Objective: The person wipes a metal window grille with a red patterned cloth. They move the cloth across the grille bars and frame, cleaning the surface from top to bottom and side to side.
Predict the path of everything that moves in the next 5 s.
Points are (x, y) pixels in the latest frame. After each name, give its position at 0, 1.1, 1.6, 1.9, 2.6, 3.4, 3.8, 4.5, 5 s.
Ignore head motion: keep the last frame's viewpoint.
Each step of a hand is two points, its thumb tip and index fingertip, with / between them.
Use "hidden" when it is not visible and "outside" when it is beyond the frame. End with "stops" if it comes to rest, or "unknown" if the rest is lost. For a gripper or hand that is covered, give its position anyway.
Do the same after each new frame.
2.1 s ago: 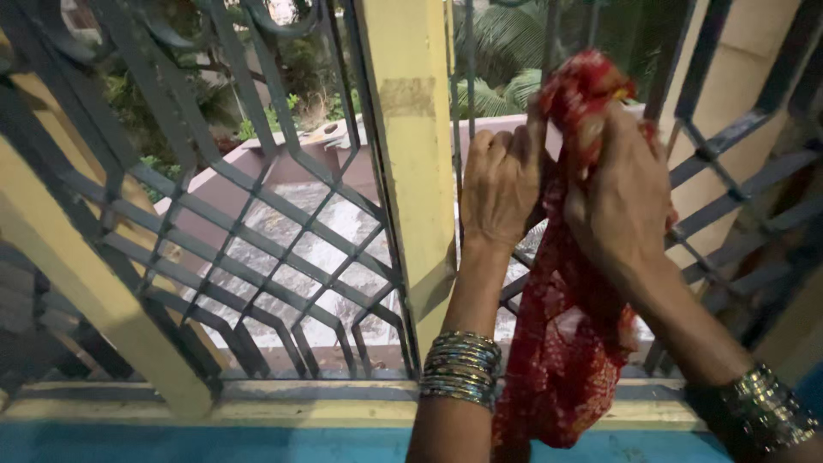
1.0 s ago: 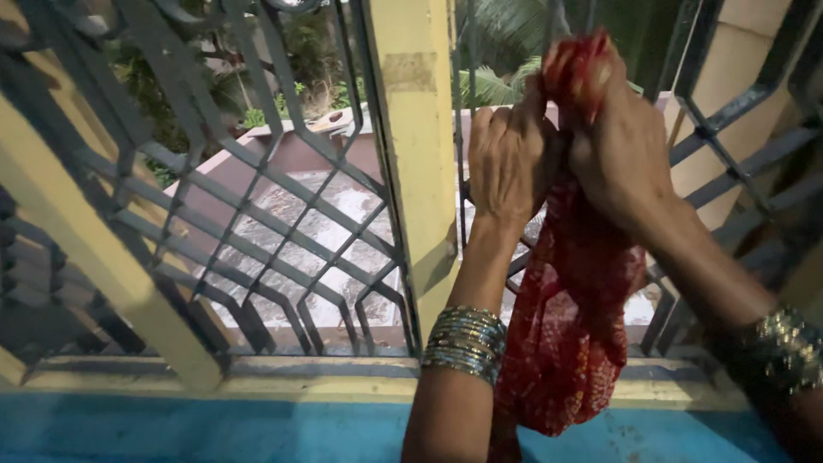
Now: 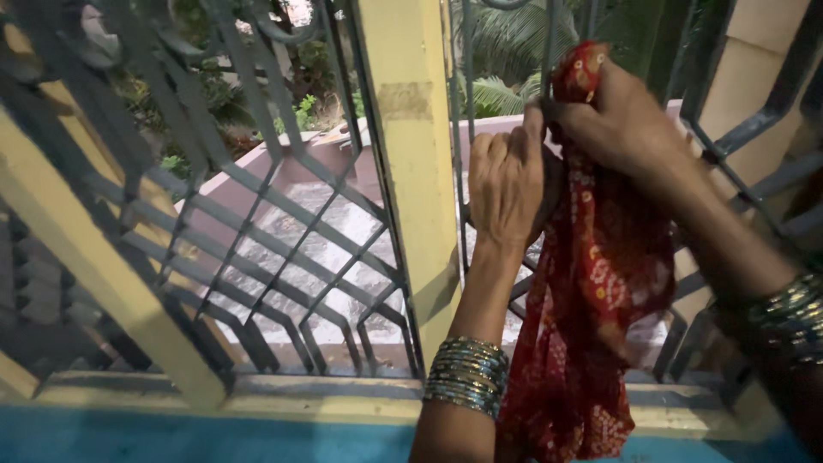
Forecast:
red patterned cloth: (594, 264) (641, 239) (656, 247) (653, 223) (648, 302) (565, 319) (591, 297) (586, 291) (581, 336)
left hand: (523, 141)/(527, 105) (541, 152)/(527, 99) (540, 163)/(525, 103) (534, 164)/(522, 105) (537, 158)/(526, 105) (545, 155)/(526, 105) (536, 169)/(529, 106) stops
right hand: (560, 101)/(573, 83) (699, 46)/outside (693, 109)/(712, 70) (699, 10)/outside (646, 183)/(678, 107) (593, 236)/(585, 190) (585, 193)/(621, 145) (622, 151)/(621, 169) (613, 245)/(626, 204)

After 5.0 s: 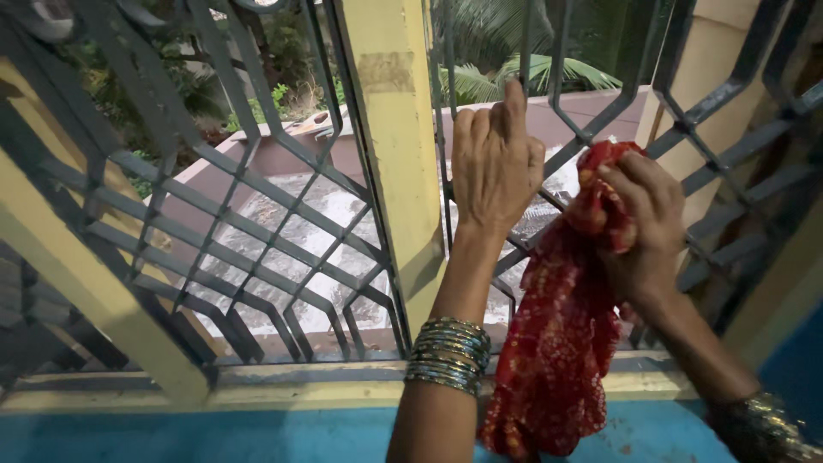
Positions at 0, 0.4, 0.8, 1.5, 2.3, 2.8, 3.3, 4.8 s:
red patterned cloth: (566, 302) (623, 270) (613, 295) (613, 313) (686, 276) (671, 270) (683, 311) (735, 299)
left hand: (523, 135)/(508, 75) (522, 136)/(506, 76) (520, 134)/(506, 75) (516, 135)/(506, 73) (676, 140)/(684, 83) (668, 152)/(682, 102) (665, 149)/(685, 92) (662, 152)/(688, 88)
right hand: (595, 214)/(608, 171) (634, 181)/(687, 130) (634, 187)/(643, 167) (616, 227)/(642, 182) (687, 184)/(738, 127) (687, 161)/(709, 133) (726, 235)/(766, 200) outside/(817, 204)

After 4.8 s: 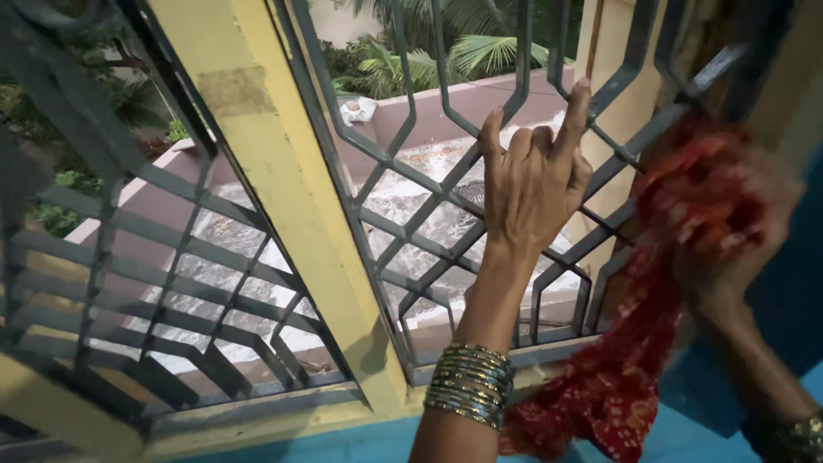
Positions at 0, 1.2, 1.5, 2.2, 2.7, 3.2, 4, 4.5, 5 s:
red patterned cloth: (649, 289) (618, 314) (599, 338) (589, 297) (571, 328) (590, 280) (561, 306) (496, 309) (494, 287)
left hand: (568, 148)/(578, 85) (570, 146)/(577, 92) (565, 150)/(574, 91) (579, 142)/(580, 105) (573, 144)/(580, 88) (548, 192)/(539, 148) (486, 204)/(472, 167) (454, 205)/(463, 168) (474, 215)/(462, 175)
right hand: (721, 211)/(714, 189) (633, 242)/(666, 236) (631, 279)/(623, 240) (597, 209)/(609, 175) (579, 270)/(593, 229) (578, 206)/(594, 156) (529, 234)/(554, 177) (482, 277)/(513, 230) (465, 239)/(485, 182)

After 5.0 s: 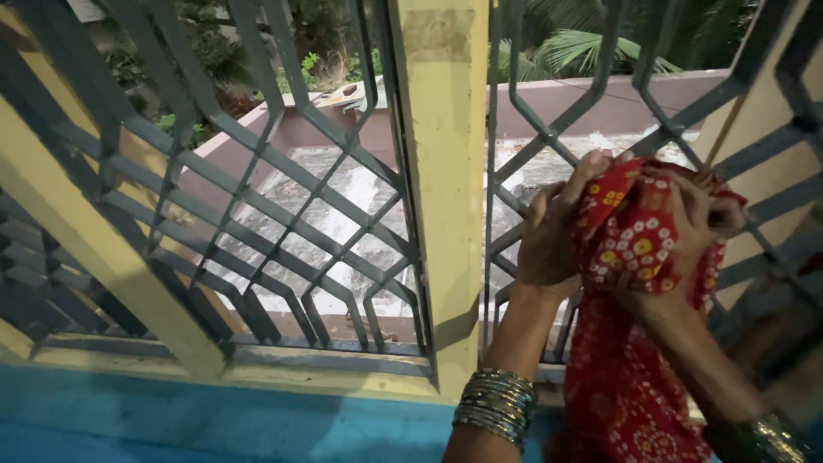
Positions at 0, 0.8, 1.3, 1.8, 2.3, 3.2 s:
red patterned cloth: (624, 302) (628, 329) (591, 367) (592, 303) (584, 275) (605, 302)
left hand: (610, 219)/(614, 172) (610, 236)/(604, 180) (556, 295)/(548, 244) (636, 243)/(565, 184) (704, 193)/(665, 173) (657, 253)/(659, 210)
right hand: (598, 243)/(638, 185) (607, 222)/(614, 169) (563, 291)/(558, 255) (693, 229)/(718, 175) (698, 204)/(716, 175) (680, 226)/(715, 170)

